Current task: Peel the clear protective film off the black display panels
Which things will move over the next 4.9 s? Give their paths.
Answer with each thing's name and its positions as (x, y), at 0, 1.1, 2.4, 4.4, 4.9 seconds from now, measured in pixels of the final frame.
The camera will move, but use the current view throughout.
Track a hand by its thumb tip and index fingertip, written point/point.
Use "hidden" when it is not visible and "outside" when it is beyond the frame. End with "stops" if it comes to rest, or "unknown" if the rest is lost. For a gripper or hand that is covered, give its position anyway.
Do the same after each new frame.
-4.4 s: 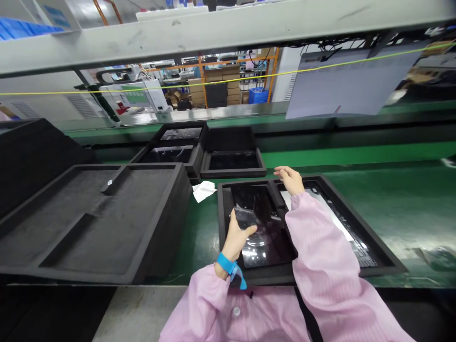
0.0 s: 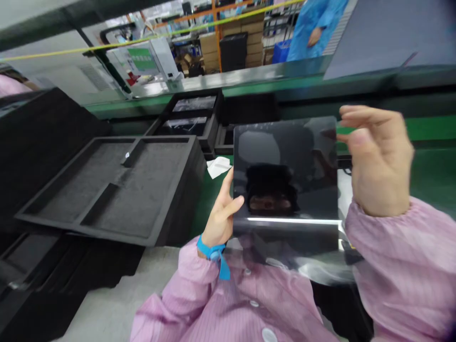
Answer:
black display panel with clear film: (286, 190) (273, 223) (324, 215) (345, 246) (206, 203)
left hand: (245, 194)/(237, 166) (226, 215)/(217, 197) (245, 166)/(237, 147) (249, 182)/(248, 163) unknown

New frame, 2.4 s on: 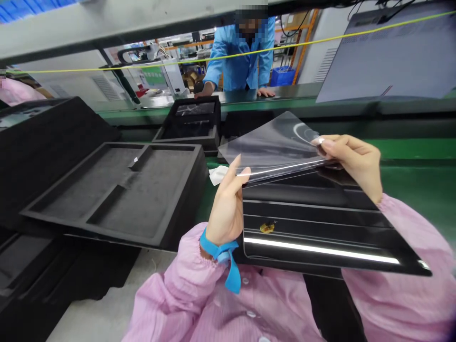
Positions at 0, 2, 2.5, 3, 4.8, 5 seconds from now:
black display panel with clear film: (313, 214) (332, 238) (203, 200) (154, 186) (152, 191) (152, 191)
black display panel with clear film: (342, 209) (342, 209) (342, 209) (335, 209) (325, 231) (324, 226)
left hand: (247, 172)/(241, 156) (251, 185)/(251, 169) unknown
right hand: (321, 143)/(330, 159) (345, 155)/(360, 174) (322, 168)/(317, 174) (303, 182)/(298, 179) unknown

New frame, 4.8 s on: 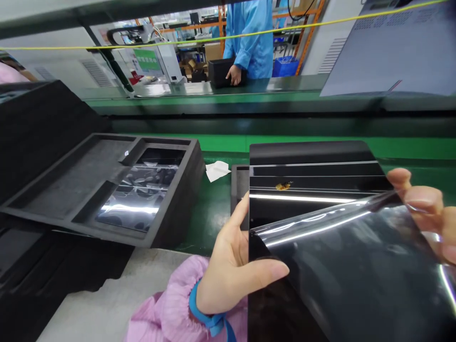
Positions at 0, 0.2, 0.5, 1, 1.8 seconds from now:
black display panel with clear film: (335, 247) (335, 242) (329, 233) (286, 228) (267, 235)
left hand: (291, 270)/(262, 185) (288, 276)/(252, 184) (280, 269)/(247, 190) (257, 240)/(230, 187) (226, 203)/(224, 181)

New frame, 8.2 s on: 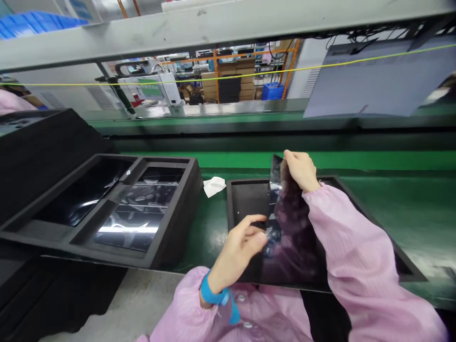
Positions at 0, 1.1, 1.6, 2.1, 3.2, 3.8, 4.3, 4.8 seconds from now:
black display panel with clear film: (292, 223) (312, 238) (312, 236) (274, 246) (269, 233) (290, 233) (286, 220) (275, 234)
left hand: (268, 230)/(269, 222) (273, 264)/(248, 201) (271, 268)/(243, 203) unknown

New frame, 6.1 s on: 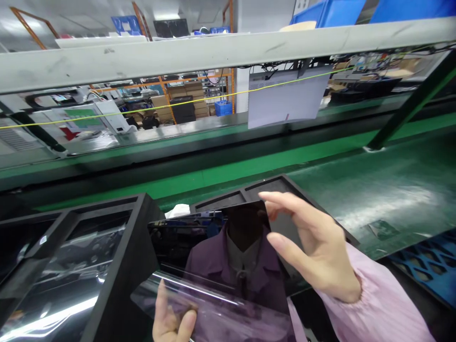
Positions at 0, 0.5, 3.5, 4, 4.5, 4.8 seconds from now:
black display panel with clear film: (221, 276) (234, 289) (123, 270) (49, 272) (60, 292) (60, 292)
black foam tray: (267, 195) (267, 195) (267, 195) (268, 224) (268, 236) (281, 260)
left hand: (188, 296)/(158, 276) (192, 307)/(166, 275) (71, 282)/(32, 240) (63, 284)/(95, 234) (198, 304)/(202, 267) (212, 279)/(208, 259)
right hand: (266, 230)/(262, 198) (295, 194)/(264, 233) (256, 194)/(248, 193) unknown

